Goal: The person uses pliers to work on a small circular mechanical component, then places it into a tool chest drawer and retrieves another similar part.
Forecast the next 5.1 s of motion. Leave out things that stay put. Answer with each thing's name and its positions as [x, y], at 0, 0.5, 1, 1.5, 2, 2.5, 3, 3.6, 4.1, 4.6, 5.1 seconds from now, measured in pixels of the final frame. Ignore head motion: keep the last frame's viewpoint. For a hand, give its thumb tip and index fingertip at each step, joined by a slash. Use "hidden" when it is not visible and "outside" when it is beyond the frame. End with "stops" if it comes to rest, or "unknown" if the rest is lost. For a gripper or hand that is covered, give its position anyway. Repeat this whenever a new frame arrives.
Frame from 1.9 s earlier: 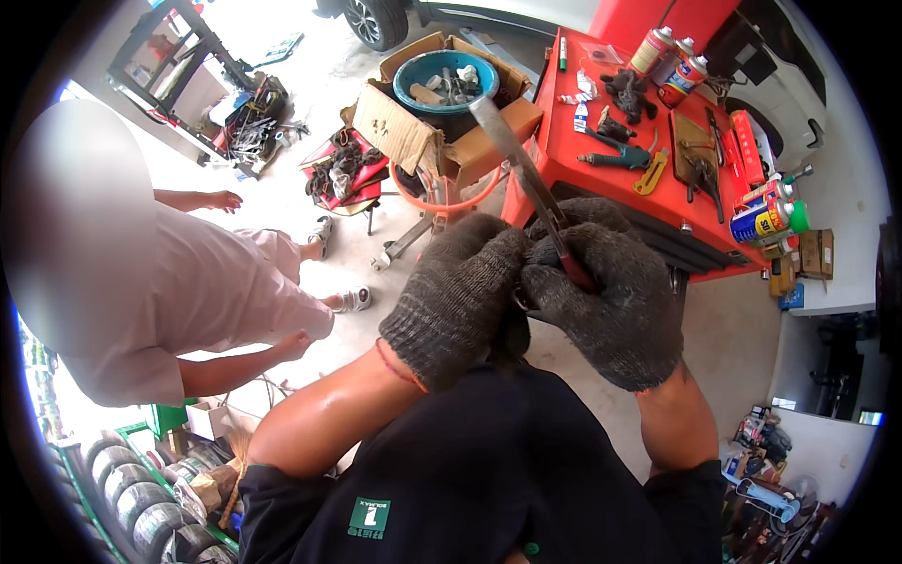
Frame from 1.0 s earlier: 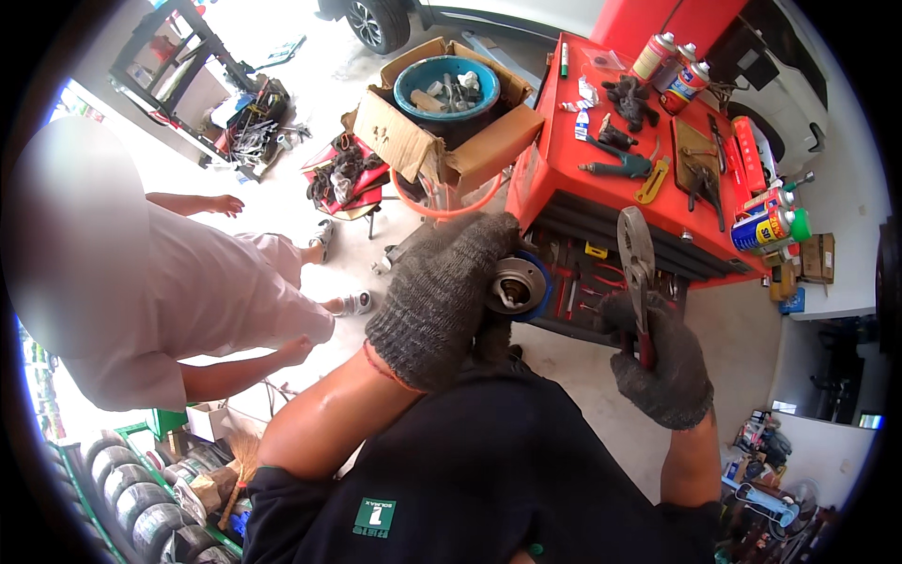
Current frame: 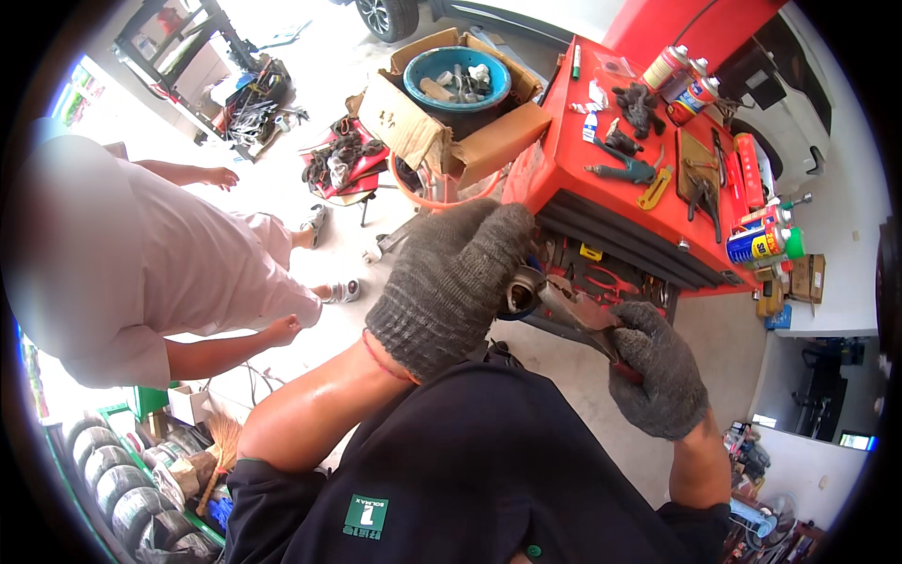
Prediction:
round metal thermostat with blue seal: [520, 292] [508, 254] [549, 269] [513, 220] [497, 191] [491, 257] hidden hidden hidden [548, 300] [565, 285]
red-handled slip-joint pliers: [586, 316] [580, 281] [626, 226] [609, 187] [635, 286] [599, 315] [603, 301] [616, 293] hidden hidden hidden
left hand: [517, 244]/[525, 226] [504, 214]/[508, 226] [528, 242]/[537, 215] [501, 235]/[505, 196] [475, 176]/[498, 167] [471, 252]/[485, 236] [514, 337]/[509, 337] [519, 340]/[508, 341] [534, 312]/[525, 316] [568, 299]/[557, 293] [571, 276]/[571, 272]
right hand: [615, 367]/[608, 336] [600, 327]/[600, 301] [577, 305]/[575, 267] [564, 248]/[556, 238] [596, 320]/[601, 311] [587, 332]/[589, 323] [600, 318]/[605, 303] [599, 279]/[603, 285] [593, 273]/[590, 270] [595, 275]/[598, 267] [587, 271]/[596, 266]

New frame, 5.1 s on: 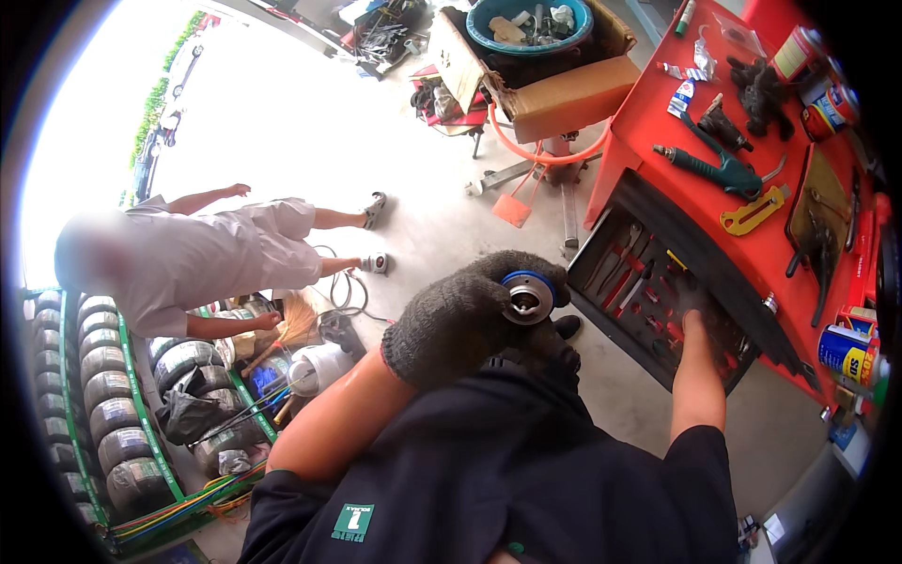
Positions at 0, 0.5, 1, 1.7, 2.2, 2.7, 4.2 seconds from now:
round metal thermostat with blue seal: [526, 298] [492, 322] [440, 315] [468, 326] [530, 328] [507, 282] [424, 346]
black snap-ring pliers: [819, 257] [819, 257] [819, 257] [819, 257] [813, 246] [801, 288] [557, 373]
left hand: [522, 290]/[557, 282] [465, 347]/[520, 293] [424, 346]/[467, 298] [493, 359]/[505, 332] [531, 349]/[553, 318] [523, 328]/[545, 284] [463, 395]/[454, 295]
right hand: [676, 282]/[689, 279] [537, 329]/[564, 296] [457, 320]/[465, 302] [621, 384]/[628, 363] [787, 251]/[816, 263] [776, 312]/[787, 301] [564, 419]/[575, 399]

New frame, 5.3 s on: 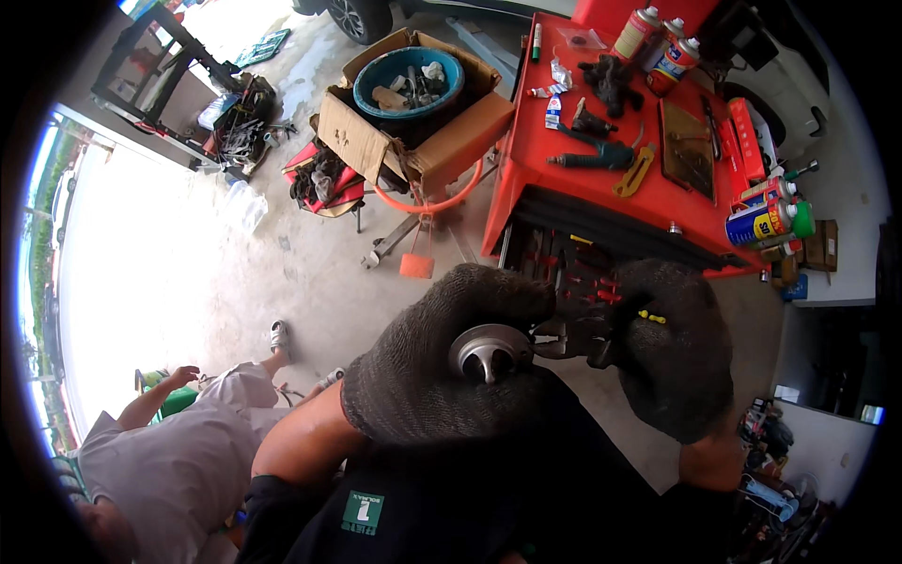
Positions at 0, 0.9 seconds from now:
black snap-ring pliers: [581, 338] [600, 372]
left hand: [525, 400]/[532, 298] [534, 423]/[540, 334]
right hand: [598, 358]/[604, 324] [612, 367]/[628, 352]

